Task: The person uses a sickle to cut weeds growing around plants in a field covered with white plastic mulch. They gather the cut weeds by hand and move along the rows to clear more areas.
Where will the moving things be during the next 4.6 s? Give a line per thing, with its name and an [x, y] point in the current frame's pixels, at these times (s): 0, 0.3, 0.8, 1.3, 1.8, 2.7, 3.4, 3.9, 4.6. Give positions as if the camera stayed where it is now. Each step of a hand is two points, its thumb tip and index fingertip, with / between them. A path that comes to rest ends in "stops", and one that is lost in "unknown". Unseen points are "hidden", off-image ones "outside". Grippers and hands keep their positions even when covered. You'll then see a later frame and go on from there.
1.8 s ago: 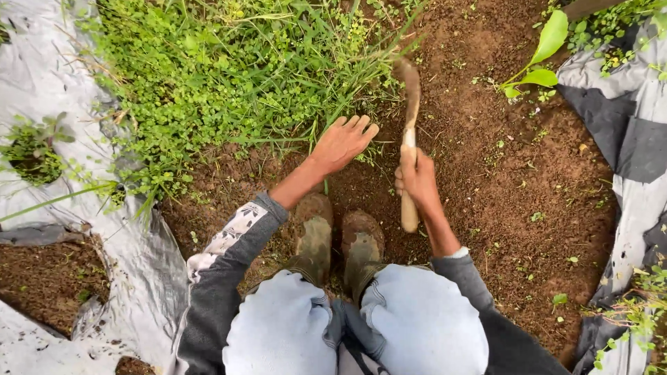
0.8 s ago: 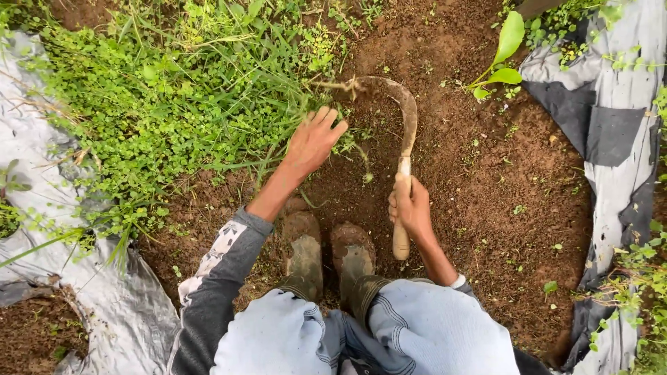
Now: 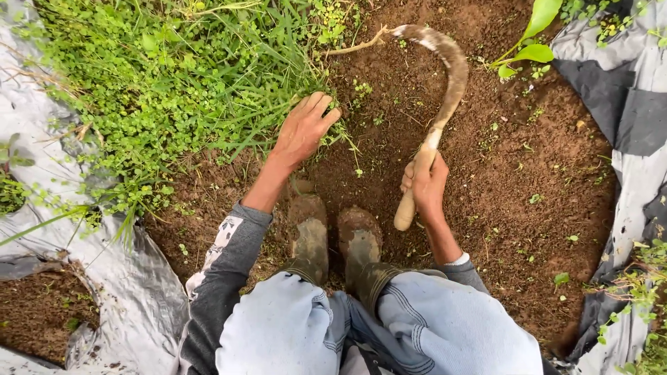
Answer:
sickle with wooden handle: [436, 129] [434, 136] [459, 135] [389, 152] [401, 133] [403, 161] [428, 129] [405, 133] [417, 117]
thin forked dry twig: [356, 47] [356, 47] [356, 47] [356, 47] [356, 47] [356, 47] [356, 47] [356, 47] [340, 139]
bunch of grassy weeds: [311, 99] [323, 100] [350, 98] [310, 94] [320, 83] [304, 101] [285, 127] [276, 116] [307, 110]
left hand: [321, 114]/[333, 120] [333, 120]/[349, 119] [368, 114]/[370, 121] [321, 116]/[323, 115] [342, 124]/[353, 120] [327, 116]/[326, 120] [302, 154]/[307, 146] [289, 141]/[301, 129] [319, 110]/[322, 110]
right hand: [413, 159]/[405, 167] [410, 165]/[401, 171] [435, 156]/[424, 161] [391, 174]/[384, 184] [400, 163]/[396, 175] [402, 186]/[400, 195] [412, 165]/[405, 173] [403, 158]/[398, 170] [410, 144]/[402, 157]

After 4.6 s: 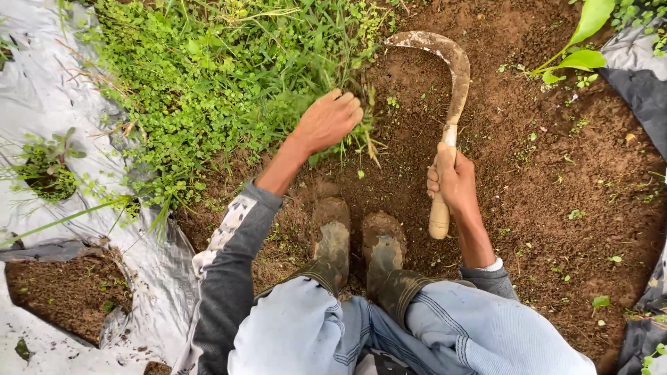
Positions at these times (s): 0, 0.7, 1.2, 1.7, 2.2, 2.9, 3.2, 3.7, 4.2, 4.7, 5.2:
sickle with wooden handle: [451, 125] [435, 118] [432, 124] [425, 127] [422, 138] [407, 149] [419, 170] [414, 164] [395, 166] [437, 145] [442, 149]
bunch of grassy weeds: [339, 115] [343, 124] [337, 124] [304, 163] [308, 177] [308, 177] [311, 154] [293, 171] [293, 183] [315, 192] [315, 155]
left hand: [350, 114]/[353, 114] [357, 123]/[355, 88] [345, 116]/[349, 106] [305, 182]/[315, 165] [341, 135]/[346, 107] [319, 124]/[321, 117] [322, 144]/[325, 141] [299, 178]/[299, 170] [271, 182]/[295, 168] [328, 172]/[362, 164] [304, 143]/[319, 140]
right hand: [443, 152]/[433, 165] [426, 144]/[421, 159] [424, 149]/[419, 162] [420, 155]/[416, 165] [427, 167]/[415, 170] [412, 176]/[411, 189] [431, 199]/[429, 213] [421, 198]/[417, 206] [411, 193]/[409, 202] [441, 174]/[435, 189] [432, 181]/[423, 191]

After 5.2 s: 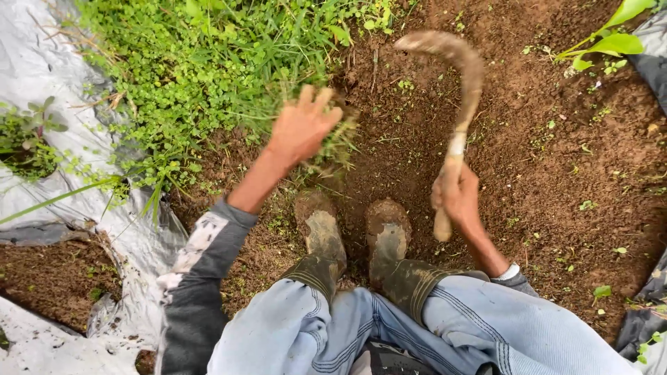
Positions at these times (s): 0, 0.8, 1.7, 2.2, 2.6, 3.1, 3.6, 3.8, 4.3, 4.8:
sickle with wooden handle: [460, 133] [426, 124] [399, 125] [438, 78] [401, 103] [449, 70] [408, 82] [455, 57] [383, 115] [403, 118]
bunch of grassy weeds: [325, 135] [313, 149] [314, 160] [319, 159] [319, 161] [320, 159] [320, 159] [320, 160] [319, 161] [332, 124]
left hand: [313, 121]/[329, 119] [294, 134]/[313, 110] [304, 153]/[323, 125] [303, 156]/[323, 127] [302, 157]/[322, 127] [304, 156]/[323, 126] [305, 161]/[324, 129] [305, 162]/[325, 130] [306, 160]/[326, 123] [323, 114]/[340, 64]
right hand: [448, 166]/[438, 177] [431, 162]/[420, 167] [411, 155]/[408, 172] [419, 127]/[412, 141] [413, 130]/[410, 148] [433, 114]/[425, 125] [412, 120]/[405, 128] [424, 108]/[415, 115] [397, 140]/[393, 158] [406, 155]/[404, 167]

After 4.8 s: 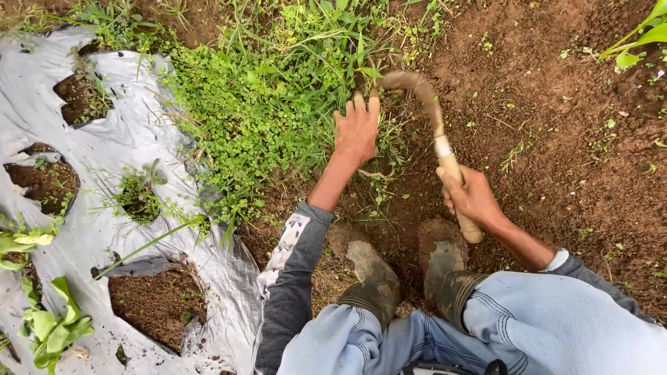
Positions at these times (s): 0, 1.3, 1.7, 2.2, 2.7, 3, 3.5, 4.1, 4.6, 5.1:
sickle with wooden handle: [440, 138] [419, 167] [425, 160] [426, 164] [415, 185] [445, 131] [416, 144] [421, 128] [403, 143] [405, 136]
bunch of grassy weeds: [373, 151] [357, 172] [348, 183] [341, 203] [339, 205] [331, 208] [325, 193] [367, 196] [322, 212] [303, 223]
woody stalk with roots: hidden hidden hidden hidden [312, 167] [312, 167] [277, 160] [258, 205] [272, 275] [262, 267]
left hand: [364, 144]/[375, 98] [346, 158]/[363, 153] [352, 173]/[361, 170] [357, 198]/[363, 195] [353, 212]/[370, 205] [327, 201]/[338, 172] [317, 173]/[330, 164] [356, 180]/[364, 172] [309, 225]/[302, 202] [352, 202]/[322, 161]
right hand: [447, 172]/[447, 183] [441, 193]/[443, 196] [445, 200]/[446, 203] [446, 200]/[449, 204] [442, 222]/[445, 223] [451, 180]/[454, 182] [432, 189]/[436, 191] [436, 175]/[439, 178] [420, 184]/[424, 185] [417, 178]/[424, 178]

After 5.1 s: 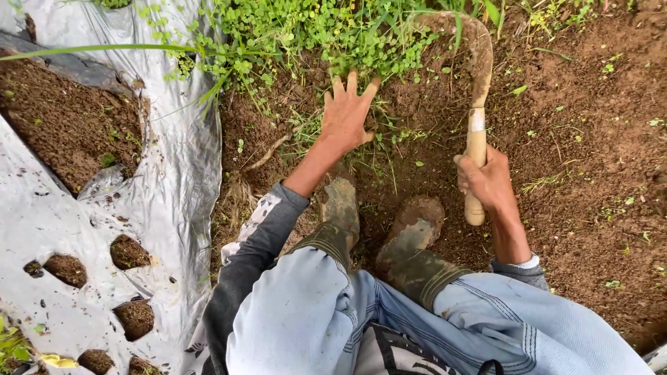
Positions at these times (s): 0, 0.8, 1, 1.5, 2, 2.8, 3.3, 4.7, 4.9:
sickle with wooden handle: [477, 109] [507, 118] [543, 111] [479, 114] [516, 110] [513, 91] [489, 95] [534, 83] [564, 81]
left hand: [373, 141]/[374, 79] [371, 133]/[377, 130] [355, 123]/[359, 124] [398, 104]/[399, 78] [382, 51]/[384, 32] [371, 18]/[371, 14] [356, 11]/[357, 12] [424, 5]/outside outside
right hand: [458, 157]/[462, 161] [489, 149]/[480, 166] [512, 141]/[498, 154] [487, 139]/[473, 158] [504, 138]/[480, 156] [486, 130]/[474, 142] [474, 135]/[461, 145] [505, 116]/[490, 125] [510, 112]/[496, 118]

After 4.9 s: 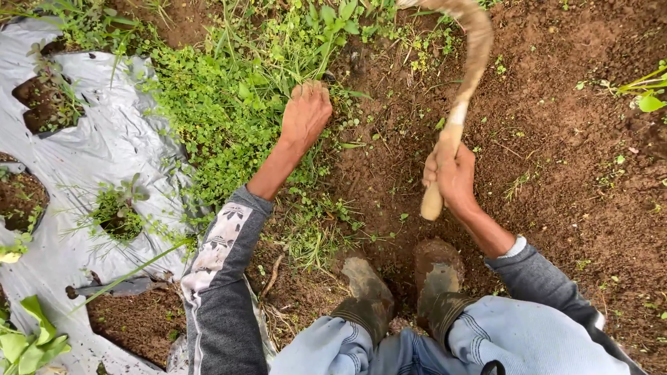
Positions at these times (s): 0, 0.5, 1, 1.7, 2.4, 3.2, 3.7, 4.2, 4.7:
sickle with wooden handle: [461, 104] [392, 155] [415, 113] [405, 121] [385, 169] [393, 143] [399, 137] [380, 202] [404, 152]
left hand: [320, 107]/[320, 97] [304, 115]/[310, 101] [291, 115]/[299, 101] [288, 150]/[292, 137] [282, 181]/[285, 165] [306, 182]/[317, 161] [275, 175]/[285, 165] [264, 172]/[275, 162] [291, 178]/[306, 164]
right hand: [435, 149]/[427, 160] [409, 183]/[407, 196] [411, 156]/[407, 169] [410, 158]/[412, 171] [408, 205]/[411, 204] [409, 188]/[413, 187] [417, 193]/[420, 189] [415, 223]/[419, 221] [430, 198]/[434, 196]

